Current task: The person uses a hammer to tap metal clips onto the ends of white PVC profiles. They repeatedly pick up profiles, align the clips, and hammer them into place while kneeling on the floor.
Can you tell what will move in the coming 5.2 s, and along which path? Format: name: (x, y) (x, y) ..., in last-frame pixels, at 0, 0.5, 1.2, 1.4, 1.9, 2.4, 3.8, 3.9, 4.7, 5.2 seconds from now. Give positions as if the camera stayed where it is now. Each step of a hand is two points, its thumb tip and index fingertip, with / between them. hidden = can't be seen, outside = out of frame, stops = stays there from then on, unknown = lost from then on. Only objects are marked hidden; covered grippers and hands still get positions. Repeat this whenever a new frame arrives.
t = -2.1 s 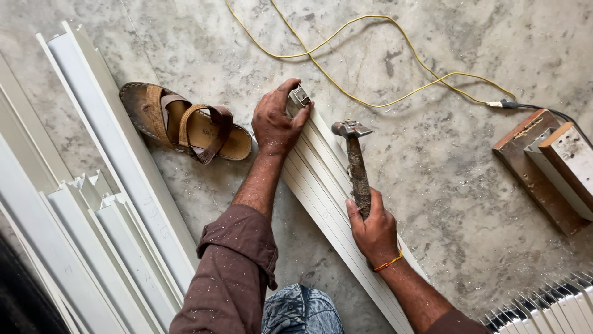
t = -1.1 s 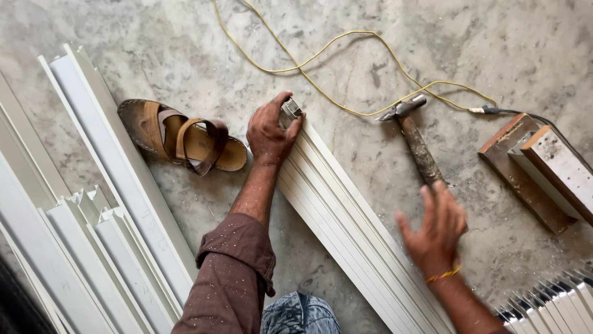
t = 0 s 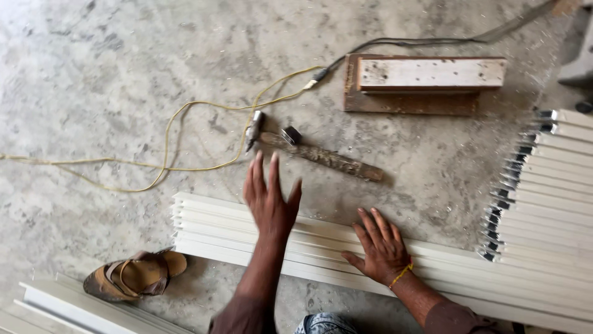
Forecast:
long white profile: (389, 289) (389, 289) (421, 295) (425, 293) (410, 294) (417, 307) (434, 311) stops
long white profile: hidden hidden (426, 278) (426, 278) (426, 278) (426, 278) (442, 293) (441, 294) (451, 302) (451, 302)
long white profile: hidden hidden (433, 273) (433, 273) (433, 273) (433, 273) (433, 273) (433, 273) (444, 283) (450, 294)
left hand: (299, 181)/(275, 157) (376, 313)/(374, 292) (433, 304)/(437, 296) (432, 306)/(437, 300) (422, 302)/(427, 295) (418, 311)/(421, 302) (420, 306)/(446, 285) (418, 305)/(441, 282) (418, 304)/(445, 271) (418, 304)/(445, 270)
right hand: (344, 253)/(357, 225) (372, 290)/(383, 264) (574, 313)/(575, 308) (574, 316)/(578, 310) (572, 319)/(565, 313) (577, 333)/(580, 322) (589, 316)/(587, 300) (587, 316)/(585, 301) (586, 305)/(581, 290) (589, 290)/(586, 281)

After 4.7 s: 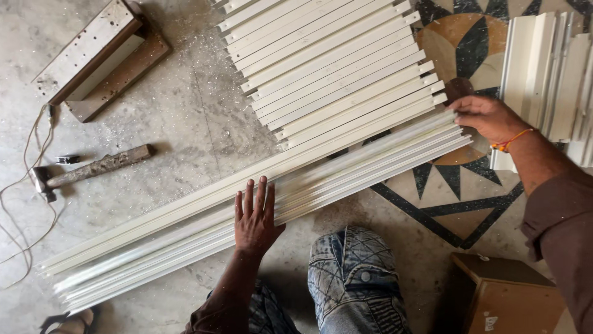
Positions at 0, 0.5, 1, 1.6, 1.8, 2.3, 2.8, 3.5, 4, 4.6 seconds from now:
long white profile: (248, 186) (249, 195) (258, 197) stops
long white profile: (245, 177) (245, 177) (245, 177) (246, 184) (248, 189) (256, 186) stops
short white profile: (355, 101) (355, 101) (355, 101) (355, 101) (355, 101) (355, 101) (354, 106) (348, 112) (351, 118) (351, 118)
short white profile: (347, 92) (347, 92) (347, 92) (347, 92) (347, 92) (347, 92) (347, 92) (347, 92) (340, 99) (346, 105)
left hand: (280, 226)/(271, 185) (283, 225)/(274, 184) (283, 223)/(271, 182) (294, 224)/(275, 178) (302, 219)/(273, 171) (296, 153)/(263, 137) (292, 149)/(278, 145) (273, 150)/(264, 145) (267, 139)/(261, 145) (268, 139)/(260, 150)
right hand: (457, 121)/(449, 110) (444, 106)/(444, 98) (453, 88)/(449, 90) (446, 103)/(440, 88) (460, 92)/(445, 91) (431, 78)/(434, 73) (425, 66)/(426, 69) (436, 68)/(428, 68) (428, 66)/(428, 56) (433, 61)/(429, 57)

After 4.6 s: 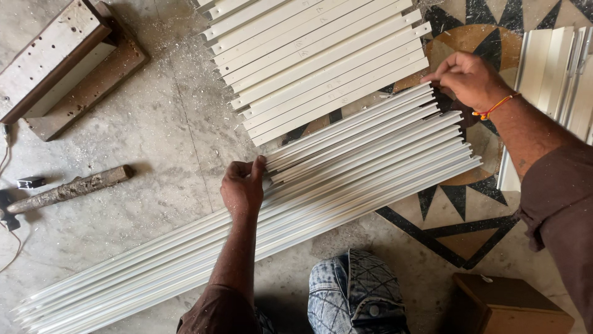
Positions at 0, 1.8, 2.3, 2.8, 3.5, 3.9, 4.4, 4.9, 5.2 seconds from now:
short white profile: (336, 94) hidden (328, 106) (333, 107) hidden hidden hidden hidden hidden
short white profile: (335, 71) (335, 71) (335, 71) (335, 71) (335, 71) (329, 78) (329, 84) (324, 85) (330, 83)
left hand: (262, 159)/(253, 170) (263, 143)/(265, 155) (253, 151)/(237, 147) (237, 131)/(236, 133) (238, 139)/(235, 130) (234, 121)/(236, 123) (244, 131)/(227, 117) (363, 125)/(331, 74) (359, 123)/(333, 79)

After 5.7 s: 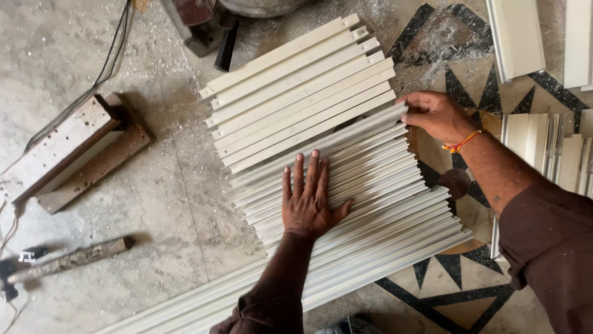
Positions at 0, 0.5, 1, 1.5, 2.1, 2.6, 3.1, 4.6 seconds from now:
left hand: (351, 200)/(320, 158) (353, 200)/(315, 154) (354, 198)/(316, 152) (354, 198)/(318, 153) (352, 196)/(317, 152) (352, 196)/(315, 151) (352, 192)/(311, 150) (350, 191)/(309, 150)
right hand: (404, 117)/(398, 103) (390, 91)/(391, 99) (393, 96)/(400, 100) (400, 98)/(394, 91) (407, 94)/(401, 85) (403, 107)/(389, 103) (385, 84)/(392, 92) (392, 77)/(392, 82)

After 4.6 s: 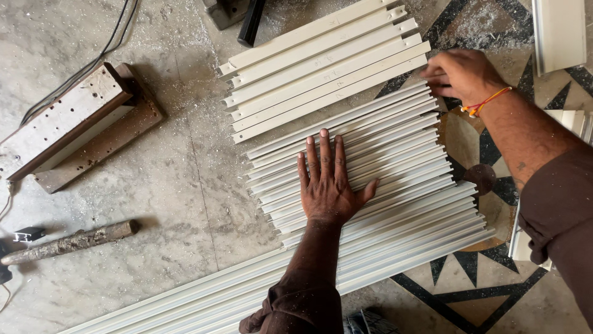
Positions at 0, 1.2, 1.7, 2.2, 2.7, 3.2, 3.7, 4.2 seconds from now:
short white profile: (331, 87) (331, 87) (324, 92) (327, 98) (327, 99) (337, 95) (329, 105) hidden
right hand: (430, 65)/(427, 71) (433, 73)/(427, 66) (421, 54)/(421, 56) (427, 65)/(423, 54) (425, 66)/(423, 54) (432, 63)/(425, 51) (413, 63)/(423, 60) (337, 108)/(348, 88)

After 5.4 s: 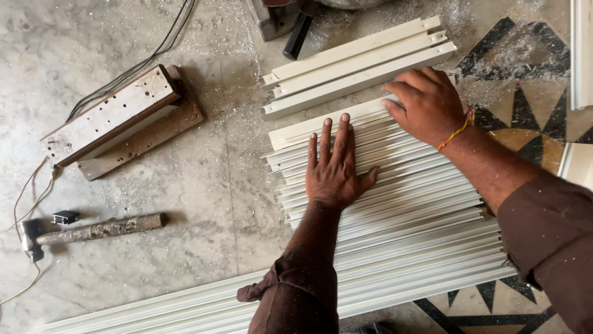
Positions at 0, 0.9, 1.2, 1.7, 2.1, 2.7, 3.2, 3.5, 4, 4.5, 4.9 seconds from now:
short white profile: (359, 80) (359, 80) (365, 91) (360, 101) (360, 109) (360, 109) hidden hidden hidden hidden hidden
short white profile: (359, 64) (359, 64) (359, 64) (359, 64) (359, 64) (362, 78) (356, 91) stops
short white profile: (351, 51) (351, 51) (351, 51) (351, 51) (351, 51) (351, 51) (351, 51) (351, 51) (351, 51) (355, 77) (352, 76)
right hand: (384, 107)/(387, 89) (377, 110)/(378, 97) (377, 112)/(378, 86) (381, 106)/(387, 84) (383, 99)/(383, 89) (376, 97)/(377, 68) (375, 93)/(381, 68) (373, 92)/(370, 77) (384, 55)/(378, 37) (374, 74)/(374, 57) (372, 81)/(367, 53)

